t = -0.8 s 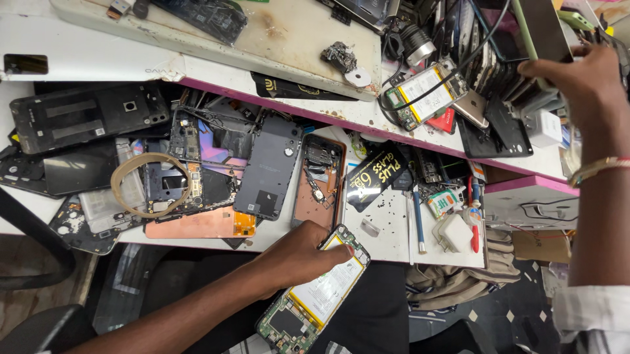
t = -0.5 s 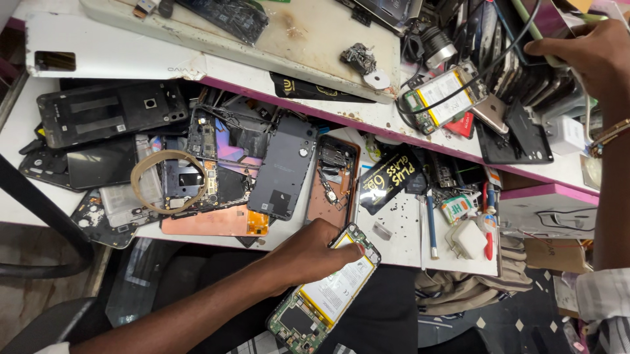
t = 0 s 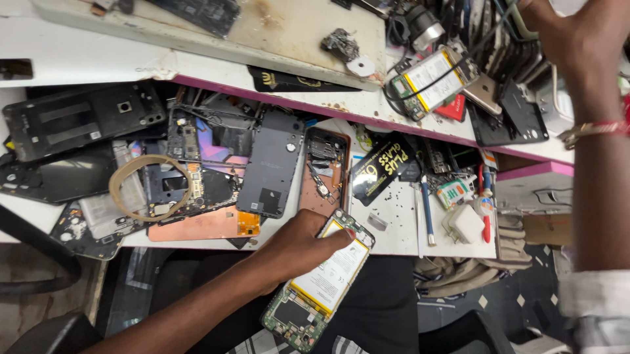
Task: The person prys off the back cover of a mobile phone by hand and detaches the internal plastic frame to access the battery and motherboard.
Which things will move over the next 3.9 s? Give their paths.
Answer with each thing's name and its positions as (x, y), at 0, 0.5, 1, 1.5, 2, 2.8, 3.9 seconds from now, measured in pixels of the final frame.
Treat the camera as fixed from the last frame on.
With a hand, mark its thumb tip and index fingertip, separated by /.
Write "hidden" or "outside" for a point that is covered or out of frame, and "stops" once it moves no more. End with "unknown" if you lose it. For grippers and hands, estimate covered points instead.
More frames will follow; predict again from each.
opened phone with exposed yellow-edged battery: (319, 281) (319, 273) (317, 263) (348, 214) (336, 218) stops
smartphone in light green case: (524, 16) (524, 16) (524, 16) (524, 16) (524, 16) (531, 28) (595, 63)
left hand: (351, 236)/(345, 253) (355, 242)/(346, 249) (325, 250)/(323, 226) (355, 214)/(353, 194) (335, 211)/(335, 199) stops
right hand: (533, 10)/outside (352, 266)/(344, 220) (355, 280)/(336, 247) (348, 256)/(339, 225) (386, 208)/(380, 215) (491, 63)/(507, 58) (544, 83)/outside

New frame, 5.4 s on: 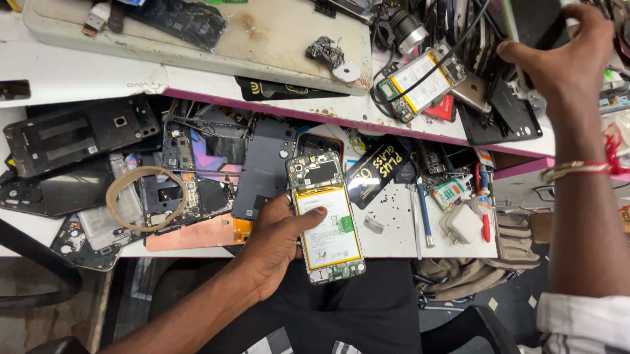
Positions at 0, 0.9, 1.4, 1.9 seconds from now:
smartphone in light green case: (538, 28) (505, 24) (505, 24) hidden
left hand: (323, 211)/(325, 204) (321, 205)/(324, 201) (331, 214)/(335, 207) (345, 222)/(345, 205)
right hand: (507, 49)/(554, 14) (541, 13)/(555, 10) (333, 250)/(355, 208) (367, 234)/(363, 233)

